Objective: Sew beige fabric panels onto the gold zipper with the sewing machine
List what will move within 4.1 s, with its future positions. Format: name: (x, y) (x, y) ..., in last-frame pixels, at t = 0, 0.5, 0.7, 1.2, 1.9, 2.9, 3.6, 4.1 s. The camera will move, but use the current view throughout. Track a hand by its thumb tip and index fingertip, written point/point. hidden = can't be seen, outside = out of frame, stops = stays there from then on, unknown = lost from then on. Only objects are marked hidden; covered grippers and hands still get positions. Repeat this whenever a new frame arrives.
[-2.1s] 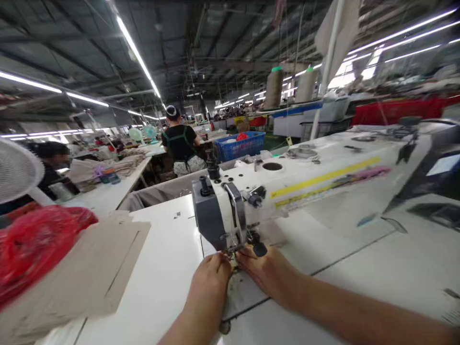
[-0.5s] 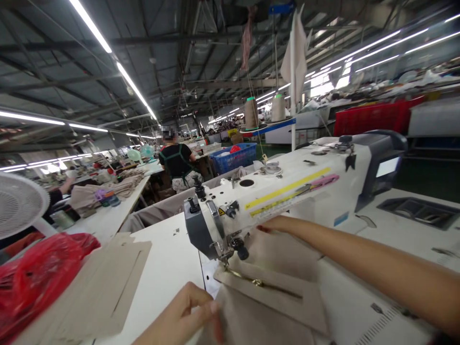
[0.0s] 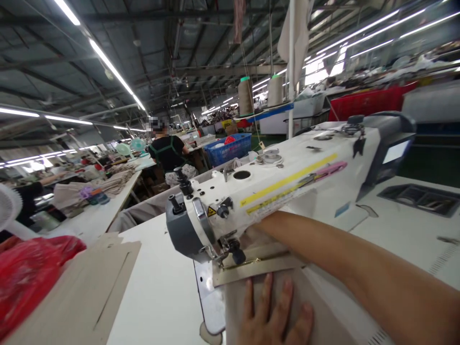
beige fabric pocket with gold zipper and slotted panel: (264, 278) (267, 298) (270, 293) (267, 290) (266, 299) (263, 289) (262, 285) (258, 296)
left hand: (302, 329)/(309, 306) (215, 293)/(223, 283) (214, 281)/(223, 276) (223, 285)/(230, 278) (222, 284)/(228, 280) (222, 280)/(226, 274) (220, 274)/(224, 275) (217, 322)/(231, 320)

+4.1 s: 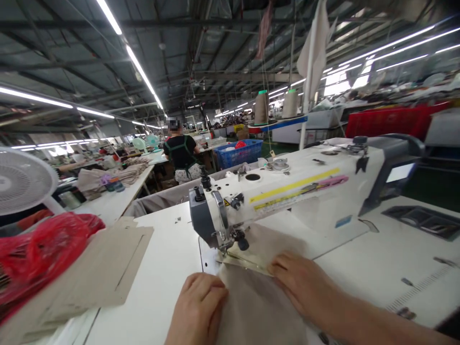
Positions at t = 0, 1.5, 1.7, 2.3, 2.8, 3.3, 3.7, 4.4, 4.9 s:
beige fabric pocket with gold zipper and slotted panel: (256, 280) (256, 299) (264, 295) (257, 263) (261, 289) (270, 303) (262, 308) (260, 302) (259, 292)
left hand: (221, 292)/(232, 292) (227, 268)/(235, 268) (228, 264)/(232, 269) (217, 267)/(223, 266) (220, 299)/(234, 280) (225, 292)/(235, 284) (217, 293)/(229, 268) (224, 284)/(237, 269) (226, 297)/(238, 284)
right hand: (277, 273)/(271, 277) (291, 317)/(288, 320) (296, 270)/(315, 293) (239, 294)/(246, 292) (257, 232)/(251, 231) (262, 236)/(265, 238) (242, 269)/(234, 260) (239, 275)/(229, 262) (252, 311)/(242, 302)

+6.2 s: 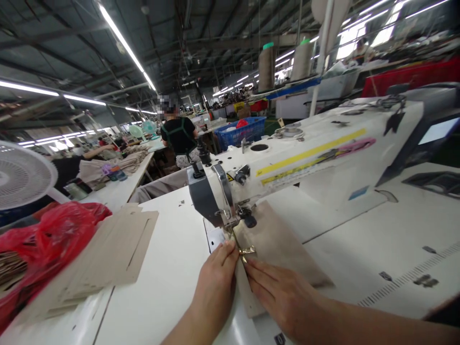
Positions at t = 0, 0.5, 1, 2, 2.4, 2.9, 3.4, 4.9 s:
beige fabric pocket with gold zipper and slotted panel: (267, 255) (267, 250) (263, 241) (255, 239) (254, 236) (265, 235) (260, 229) (256, 231)
left hand: (230, 261)/(241, 249) (232, 262)/(242, 253) (229, 255)/(240, 248) (226, 266)/(239, 243) (230, 261)/(240, 244) (229, 266)/(242, 253) (230, 255)/(240, 247) (234, 260)/(241, 259)
right hand: (256, 291)/(240, 279) (255, 283)/(239, 275) (251, 271)/(237, 267) (239, 231)/(241, 233) (240, 224)/(240, 228) (251, 280)/(241, 261) (247, 265)/(236, 252) (254, 262)/(240, 252)

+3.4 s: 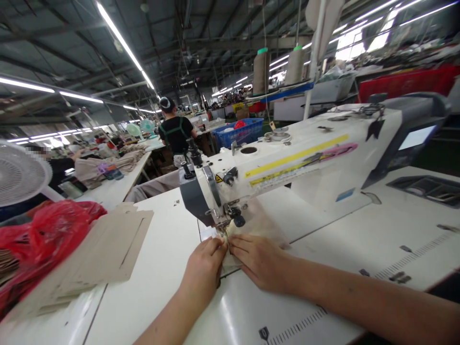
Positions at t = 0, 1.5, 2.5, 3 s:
beige fabric pocket with gold zipper and slotted panel: (250, 228) (246, 230) (243, 223) (239, 223)
left hand: (221, 253)/(230, 245) (224, 258)/(231, 257) (217, 251)/(224, 248) (218, 243)/(224, 242)
right hand: (236, 262)/(227, 251) (243, 259)/(231, 251) (234, 246)/(226, 241) (233, 235)/(229, 243)

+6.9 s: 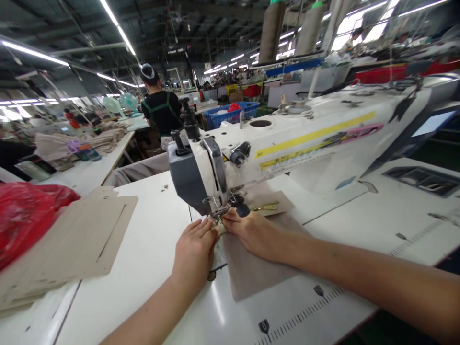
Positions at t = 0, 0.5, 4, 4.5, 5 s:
right hand: (233, 230)/(221, 233) (229, 226)/(218, 233) outside outside unknown

